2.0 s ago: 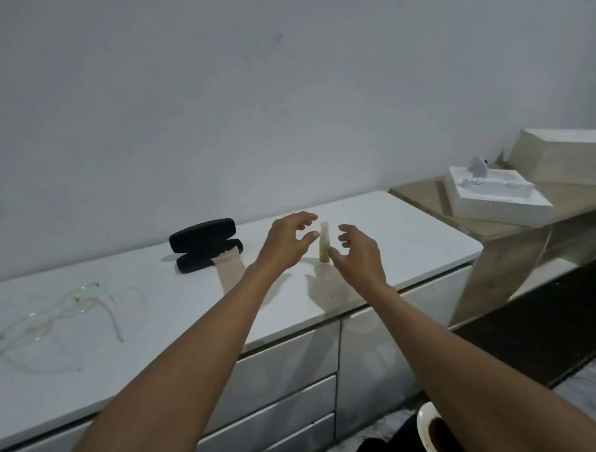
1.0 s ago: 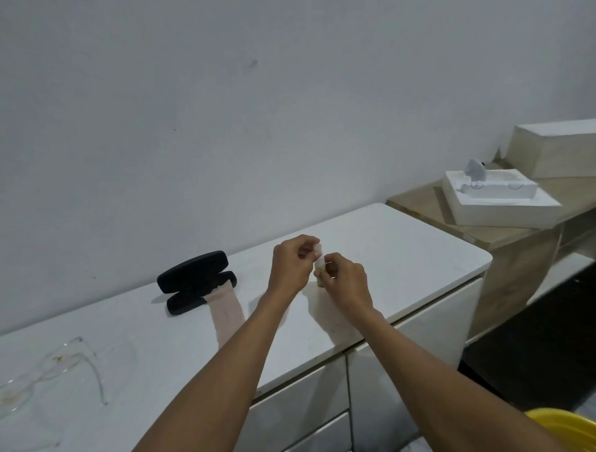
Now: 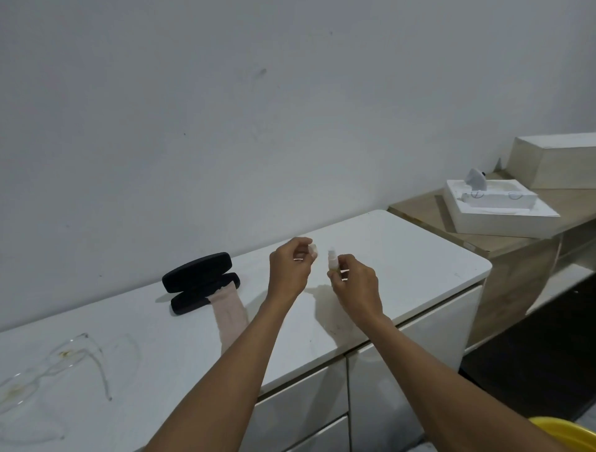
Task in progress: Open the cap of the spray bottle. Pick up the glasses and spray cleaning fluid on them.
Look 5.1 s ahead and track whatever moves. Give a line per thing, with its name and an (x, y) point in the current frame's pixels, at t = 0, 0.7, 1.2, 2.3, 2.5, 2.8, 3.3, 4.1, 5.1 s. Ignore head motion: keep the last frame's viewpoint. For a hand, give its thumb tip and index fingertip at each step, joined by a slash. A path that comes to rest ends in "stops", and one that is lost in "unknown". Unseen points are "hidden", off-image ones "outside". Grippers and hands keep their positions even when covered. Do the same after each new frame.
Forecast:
small spray bottle with green label: (333, 266) (339, 272) (316, 259) (115, 327) (119, 327) (126, 332) (117, 328) (64, 318) (38, 314)
small clear bottle cap: (312, 250) (313, 293) hidden (310, 295) stops
clear-framed glasses: (40, 373) (40, 373) (40, 373) (40, 373) (44, 371) (39, 370) (19, 340) (27, 316) (31, 316)
left hand: (313, 251)/(312, 245) (316, 301)/(316, 288) (275, 286)/(270, 266) outside outside outside outside outside outside
right hand: (332, 265)/(333, 266) (337, 275)/(340, 261) (312, 266)/(317, 232) (112, 330)/(99, 312) (118, 329)/(103, 314) (122, 334)/(107, 320) (114, 335)/(103, 310) (61, 321)/(44, 292) (38, 319)/(26, 287)

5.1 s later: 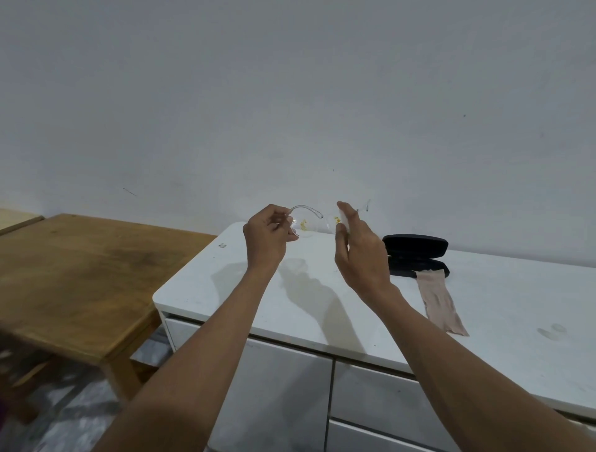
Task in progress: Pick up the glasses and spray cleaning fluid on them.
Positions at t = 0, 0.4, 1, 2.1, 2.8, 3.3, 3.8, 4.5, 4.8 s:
small spray bottle with green label: (344, 223) (322, 234) (322, 232) (362, 241) (359, 236) (329, 236) (335, 239) (570, 289) outside
clear-framed glasses: (322, 222) (325, 217) (326, 219) (326, 208) (332, 209) (332, 206) (332, 208) (376, 228) (404, 239)
left hand: (287, 219)/(288, 218) (287, 219)/(289, 216) (289, 221)/(290, 219) (284, 213)/(290, 206) (292, 212)/(295, 206) (294, 210)/(295, 205) (292, 212)/(296, 205) (340, 231)/(346, 225) (368, 241)/(376, 235)
right hand: (342, 226)/(342, 202) (320, 237)/(315, 209) (321, 232)/(320, 212) (364, 220)/(357, 213) (360, 220)/(353, 214) (329, 219)/(323, 216) (336, 223)/(331, 217) (558, 284)/(570, 281) outside

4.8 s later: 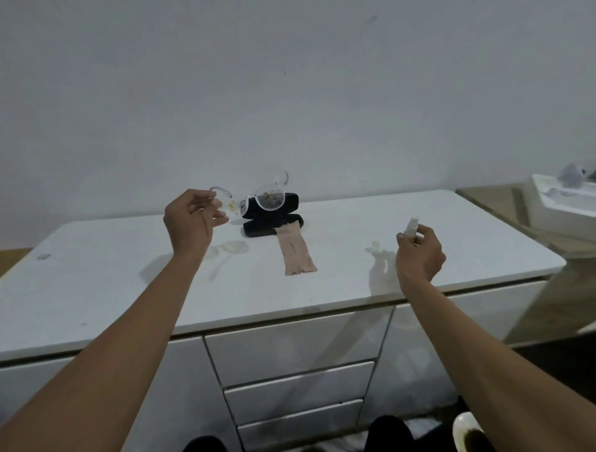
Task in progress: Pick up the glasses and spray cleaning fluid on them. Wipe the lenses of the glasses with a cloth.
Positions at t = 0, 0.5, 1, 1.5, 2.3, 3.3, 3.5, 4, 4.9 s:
clear-framed glasses: (250, 200) (255, 202) (238, 207) (237, 211) (232, 209) (232, 188) (227, 182) (216, 206) (212, 191)
pink cleaning cloth: (295, 249) (295, 249) (295, 249) (291, 246) (283, 225) (248, 200) (242, 193) (232, 224) (220, 205)
left hand: (211, 209)/(215, 201) (217, 209)/(219, 203) (200, 216)/(203, 210) (201, 219)/(203, 213) (193, 216)/(196, 211) (183, 203)/(188, 196) (181, 200)/(186, 195) (167, 219)/(172, 214) (163, 204)/(169, 199)
right hand: (402, 236)/(411, 229) (379, 222)/(396, 200) (295, 264)/(288, 262) (290, 258)/(288, 258) (291, 209)/(288, 215) (254, 180)/(257, 170) (251, 172)/(253, 162) (235, 202)/(236, 199) (222, 187)/(228, 189)

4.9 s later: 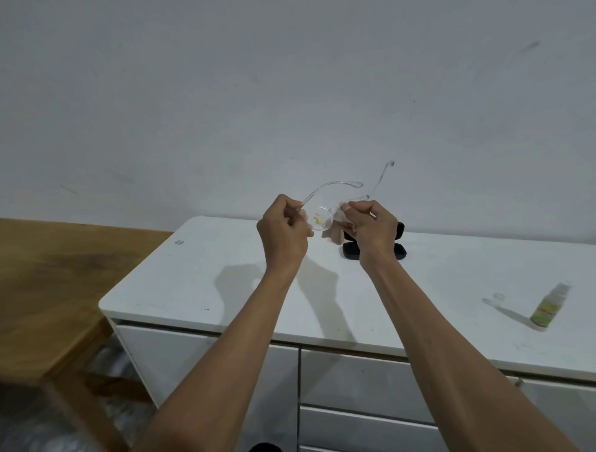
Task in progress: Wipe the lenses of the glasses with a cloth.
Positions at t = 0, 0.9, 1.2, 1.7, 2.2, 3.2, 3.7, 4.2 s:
clear-framed glasses: (335, 212) (343, 193) (332, 203) (336, 216) (343, 192) (323, 196) (331, 195) (321, 202)
pink cleaning cloth: (337, 226) (349, 200) (336, 220) (348, 231) (347, 199) (348, 230) (315, 222) (307, 229)
left hand: (292, 218)/(298, 214) (300, 213)/(307, 208) (287, 216)/(294, 210) (286, 227)/(295, 220) (301, 213)/(308, 206) (281, 216)/(286, 213) (291, 207)/(295, 207) (285, 217)/(288, 217)
right hand: (343, 209)/(348, 212) (354, 183)/(360, 185) (340, 199)/(342, 199) (358, 214)/(362, 214) (351, 184)/(357, 184) (348, 219)/(348, 225) (319, 214)/(317, 202) (314, 218)/(313, 213)

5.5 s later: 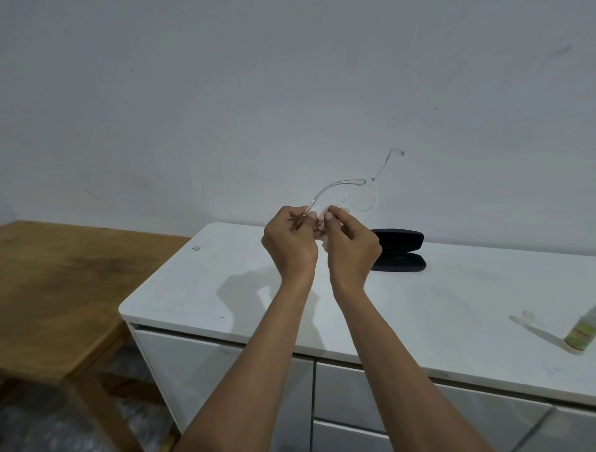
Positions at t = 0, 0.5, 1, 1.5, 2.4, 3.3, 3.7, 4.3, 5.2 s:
clear-framed glasses: (343, 204) (337, 195) (335, 210) (357, 198) (368, 202) (361, 204) (357, 198) (316, 210) (275, 260)
pink cleaning cloth: (323, 226) (319, 220) (318, 249) (342, 220) (350, 227) (341, 241) (338, 228) (345, 248) (373, 260)
left hand: (309, 219)/(309, 216) (303, 209)/(306, 207) (304, 228)/(298, 225) (322, 222)/(323, 224) (334, 221)/(333, 222) (326, 220)/(324, 220) (324, 214)/(323, 219) (278, 225)/(281, 226) (240, 275)/(246, 275)
right hand: (331, 216)/(332, 209) (318, 211)/(321, 200) (322, 230)/(317, 224) (341, 215)/(339, 209) (359, 218)/(356, 211) (351, 225)/(342, 218) (341, 216)/(337, 206) (349, 240)/(339, 239) (377, 249)/(370, 248)

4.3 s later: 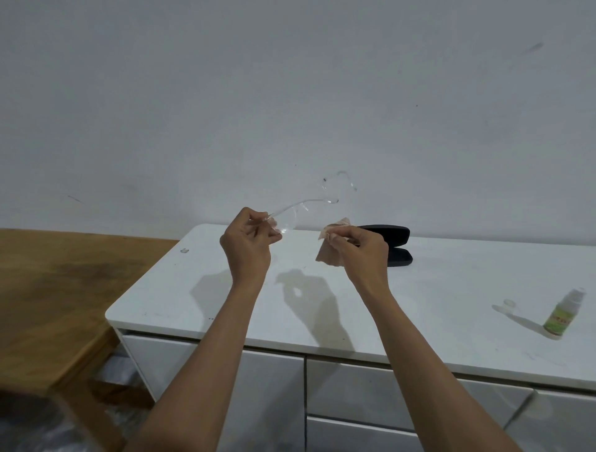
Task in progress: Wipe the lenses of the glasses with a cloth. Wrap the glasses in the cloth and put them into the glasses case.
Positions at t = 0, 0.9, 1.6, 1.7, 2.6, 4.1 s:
clear-framed glasses: (301, 209) (263, 260) (265, 268) stops
pink cleaning cloth: (331, 245) (359, 256) (357, 260) (360, 259) (410, 248) (388, 244)
left hand: (264, 225)/(266, 225) (229, 275)/(234, 276) (226, 283)/(241, 272) (228, 277)/(239, 259) (391, 216)/(387, 220) (381, 198)/(377, 203)
right hand: (334, 237)/(324, 236) (363, 245)/(356, 244) (361, 251)/(351, 253) (365, 251)/(353, 252) (400, 226)/(413, 215) (412, 237)/(410, 243)

